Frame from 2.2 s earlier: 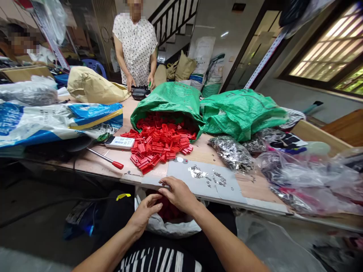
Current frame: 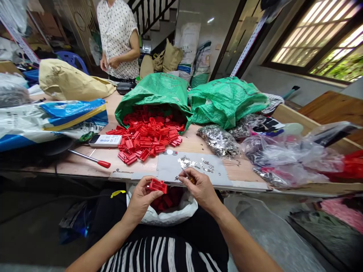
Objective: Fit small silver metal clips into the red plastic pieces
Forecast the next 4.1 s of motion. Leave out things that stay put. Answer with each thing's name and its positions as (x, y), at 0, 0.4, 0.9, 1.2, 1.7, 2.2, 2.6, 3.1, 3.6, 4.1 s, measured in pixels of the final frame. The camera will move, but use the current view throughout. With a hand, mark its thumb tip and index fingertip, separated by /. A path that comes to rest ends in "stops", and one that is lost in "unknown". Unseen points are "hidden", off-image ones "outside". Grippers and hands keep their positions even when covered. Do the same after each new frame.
red plastic piece: (158, 186) (157, 186) (158, 188) (160, 190) (163, 191) (164, 193) (165, 197) (167, 195) (161, 186) (160, 181)
small yellow-handled screwdriver: (189, 177) (171, 186) (176, 183) (176, 185) (178, 186) (178, 188) (178, 192) (181, 189) (195, 166) (199, 165)
small silver metal clip: (177, 178) (164, 186) (165, 186) hidden hidden hidden hidden hidden hidden hidden
left hand: (163, 191)/(157, 180) (163, 194)/(159, 179) (161, 193)/(160, 180) (163, 195)/(163, 183) (166, 195)/(167, 186) (168, 198)/(168, 187) (167, 201)/(167, 190) (170, 199)/(171, 190) (165, 189)/(161, 180) (163, 185)/(160, 174)
right hand: (181, 177)/(180, 178) (168, 186)/(164, 185) (169, 185)/(165, 184) (166, 188)/(169, 187) (168, 190)/(172, 187) (171, 192)/(171, 186) (171, 199)/(173, 191) (172, 196)/(174, 189) (195, 167)/(194, 169) (195, 165)/(195, 166)

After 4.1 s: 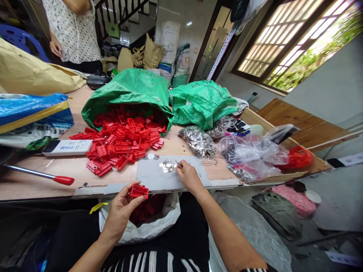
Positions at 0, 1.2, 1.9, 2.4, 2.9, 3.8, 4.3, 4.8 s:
red plastic piece: (139, 191) (151, 196) (144, 184) (145, 183) (145, 182) (144, 196) (145, 197) hidden
small yellow-handled screwdriver: (181, 167) (165, 189) (160, 187) (156, 186) (154, 186) (155, 194) (156, 193) (138, 181)
small silver metal clip: (175, 168) (156, 191) hidden hidden hidden hidden hidden hidden
left hand: (142, 196)/(140, 183) (153, 202)/(156, 187) (147, 189)/(149, 179) (147, 188)/(152, 175) (148, 188)/(151, 178) (141, 188)/(143, 190) (141, 190)/(145, 191) (138, 202)/(138, 200)
right hand: (177, 168)/(177, 169) (154, 197)/(156, 188) (159, 190)/(155, 186) (156, 189)/(152, 188) (155, 189)/(151, 189) (153, 200)/(145, 191) (154, 193)/(146, 194) (136, 186)/(132, 181)

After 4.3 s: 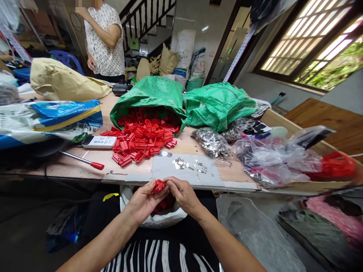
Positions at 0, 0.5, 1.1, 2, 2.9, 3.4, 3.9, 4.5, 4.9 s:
red plastic piece: hidden hidden (141, 161) (158, 189) (154, 186) (156, 184) (156, 188) (159, 193) (160, 197)
small yellow-handled screwdriver: (168, 184) (153, 173) (173, 172) (198, 170) (197, 167) (174, 182) (170, 185) (172, 186) (173, 190)
small silver metal clip: hidden hidden hidden hidden (194, 168) (166, 184) (162, 185) hidden hidden
left hand: (156, 180)/(159, 181) (153, 191)/(153, 189) (145, 185)/(142, 181) (161, 192)/(156, 182) (156, 188)/(153, 179) (158, 190)/(157, 178) (158, 192)/(159, 179) (160, 195)/(164, 186) (162, 201)/(165, 191)
right hand: (167, 182)/(160, 184) (151, 177)/(148, 173) (141, 166)/(142, 165) (196, 171)/(196, 169) (196, 169)/(194, 169) (169, 183)/(167, 183) (165, 184)/(162, 186) (163, 191)/(167, 188) (166, 197)/(168, 193)

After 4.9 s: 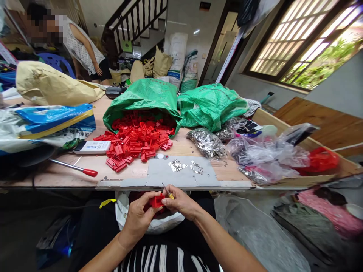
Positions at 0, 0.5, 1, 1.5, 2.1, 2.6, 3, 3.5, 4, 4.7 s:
red plastic piece: (157, 201) (159, 201) (152, 190) (151, 189) (151, 188) (152, 185) (155, 182) (151, 181) (153, 183) (157, 186)
small yellow-handled screwdriver: (170, 193) (169, 194) (188, 169) (187, 167) (187, 166) (184, 170) (178, 173) (169, 178) (167, 180) (168, 182)
small silver metal clip: hidden hidden hidden hidden hidden (178, 167) (171, 172) (160, 180) (159, 183) hidden
left hand: (159, 205)/(161, 194) (159, 206)/(161, 195) (153, 193)/(150, 185) (153, 192)/(150, 184) (153, 191)/(150, 183) (154, 184)/(152, 178) (160, 188)/(155, 174) (156, 186)/(152, 175) (157, 189)/(155, 175) (163, 192)/(160, 181)
right hand: (162, 201)/(165, 197) (167, 204)/(166, 199) (186, 169)/(185, 170) (184, 167)/(184, 169) (186, 166)/(182, 165) (178, 168)/(177, 167) unknown

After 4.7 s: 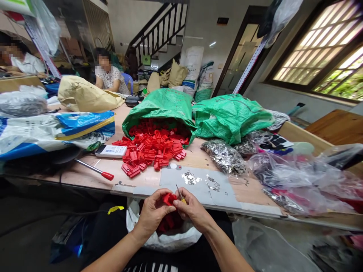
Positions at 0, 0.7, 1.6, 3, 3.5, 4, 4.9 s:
red plastic piece: (170, 199) (165, 192) (166, 192) (169, 197) (170, 202) (171, 203) (168, 192)
small yellow-handled screwdriver: (182, 197) (179, 194) (176, 197) (178, 204) (180, 209) (183, 209) (183, 190)
left hand: (176, 207)/(173, 195) (169, 198)/(171, 185) (170, 198)/(171, 188) (172, 202)/(172, 186) (171, 207)/(173, 191) (174, 208)/(174, 192) (174, 199)/(171, 188)
right hand: (175, 200)/(179, 199) (179, 198)/(175, 193) (177, 199)/(173, 198) (177, 209)/(173, 208) (175, 214)/(174, 213) (176, 217)/(176, 213) (181, 194)/(177, 191)

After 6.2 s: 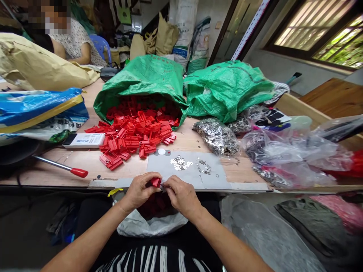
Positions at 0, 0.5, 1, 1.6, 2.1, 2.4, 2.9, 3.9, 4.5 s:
red plastic piece: (155, 182) (154, 182) (149, 191) (151, 193) (152, 202) hidden hidden hidden hidden
red plastic piece: hidden hidden hidden hidden hidden hidden (142, 153) (144, 224) (145, 227)
small yellow-handled screwdriver: (166, 187) (172, 184) (161, 192) (162, 193) (157, 192) (161, 170) hidden hidden hidden
left hand: (160, 189)/(163, 179) (159, 190)/(160, 179) (146, 185)/(148, 185) (147, 186)/(151, 187) (150, 195)/(147, 202) (148, 212)/(151, 202) (147, 210)/(150, 202) (145, 233)/(149, 226) (144, 232)/(151, 224)
right hand: (167, 188)/(162, 187) (173, 189)/(168, 184) (159, 198)/(153, 182) (159, 197)/(153, 188) (161, 188)/(156, 190) (157, 173)/(156, 168) (142, 158)/(143, 157) (157, 215)/(156, 210) unknown

